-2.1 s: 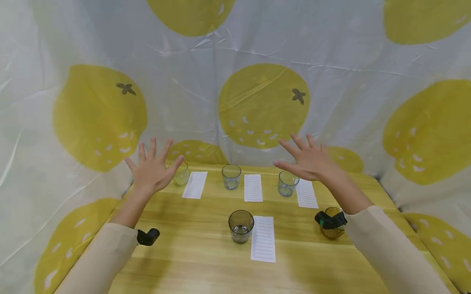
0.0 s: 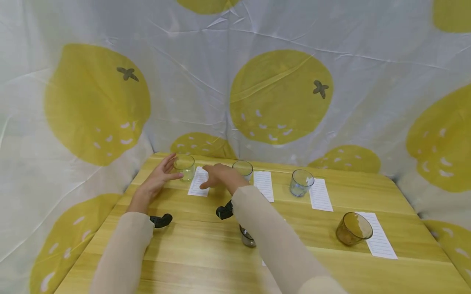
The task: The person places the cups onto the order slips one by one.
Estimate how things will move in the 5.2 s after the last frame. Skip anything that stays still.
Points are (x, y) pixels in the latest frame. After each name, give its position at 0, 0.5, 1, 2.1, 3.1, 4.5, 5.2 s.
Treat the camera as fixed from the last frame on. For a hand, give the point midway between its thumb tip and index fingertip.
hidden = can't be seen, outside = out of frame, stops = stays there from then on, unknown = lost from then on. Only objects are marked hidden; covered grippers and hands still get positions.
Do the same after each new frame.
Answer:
light green glass cup: (185, 168) (185, 168) (185, 167) (194, 166) (198, 173) stops
left hand: (173, 164) (175, 164) (176, 165) (185, 164) (191, 171) (189, 169) (179, 154)
right hand: (196, 177) (201, 183) (201, 183) (200, 184) (201, 184) (202, 179) (201, 166)

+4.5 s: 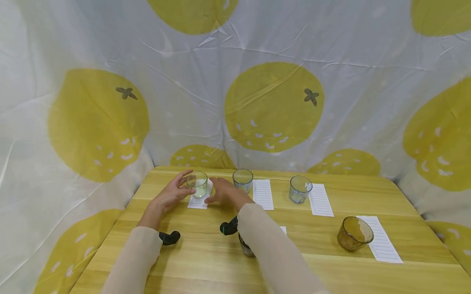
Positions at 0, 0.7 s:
left hand: (188, 181) (177, 166)
right hand: (202, 190) (199, 177)

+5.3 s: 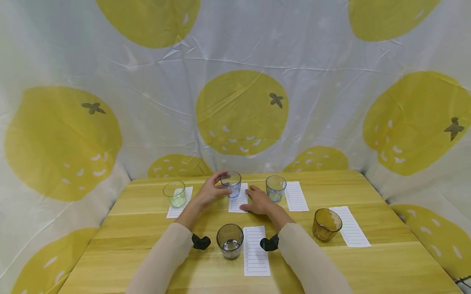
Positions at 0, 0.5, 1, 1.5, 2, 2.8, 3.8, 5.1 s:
left hand: (225, 182) (229, 185) (230, 187) (229, 186) (228, 185) (222, 176) (229, 158) (272, 172)
right hand: (238, 199) (238, 199) (238, 199) (237, 199) (237, 198) (241, 192) (260, 165) (303, 187)

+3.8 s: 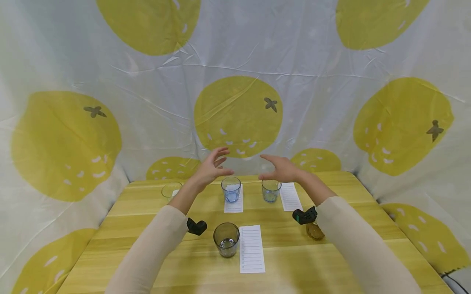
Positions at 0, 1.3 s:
left hand: (226, 159) (267, 173)
right hand: (255, 166) (297, 187)

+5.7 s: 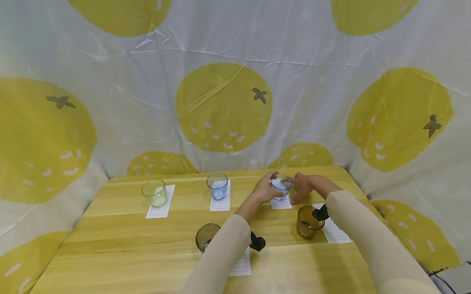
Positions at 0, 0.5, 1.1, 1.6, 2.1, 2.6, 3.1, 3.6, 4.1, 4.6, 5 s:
smoky gray glass cup: (206, 237) (206, 237) (206, 237) (206, 237) (206, 237) (206, 237) (204, 248) (205, 246) (212, 241) (221, 237) (227, 241)
left hand: (277, 184) (277, 177) (255, 163) (236, 174) (209, 205) (199, 232) (207, 242) (208, 240) (214, 236) (222, 233) (227, 236)
right hand: (283, 192) (287, 185) (291, 168) (267, 178) (247, 214) (241, 242) (241, 249) stops

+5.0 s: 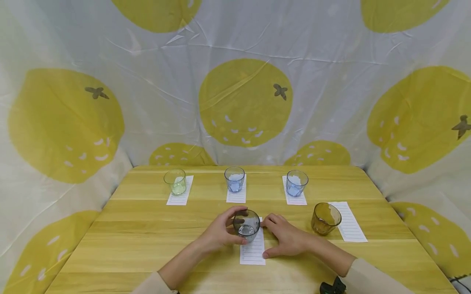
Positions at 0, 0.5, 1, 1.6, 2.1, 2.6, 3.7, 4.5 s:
left hand: (244, 225) (245, 229) (245, 227) (246, 227) (246, 228) (244, 218) (304, 203) (320, 216)
right hand: (255, 241) (255, 242) (255, 242) (256, 243) (256, 239) (264, 229) (329, 195) (347, 218)

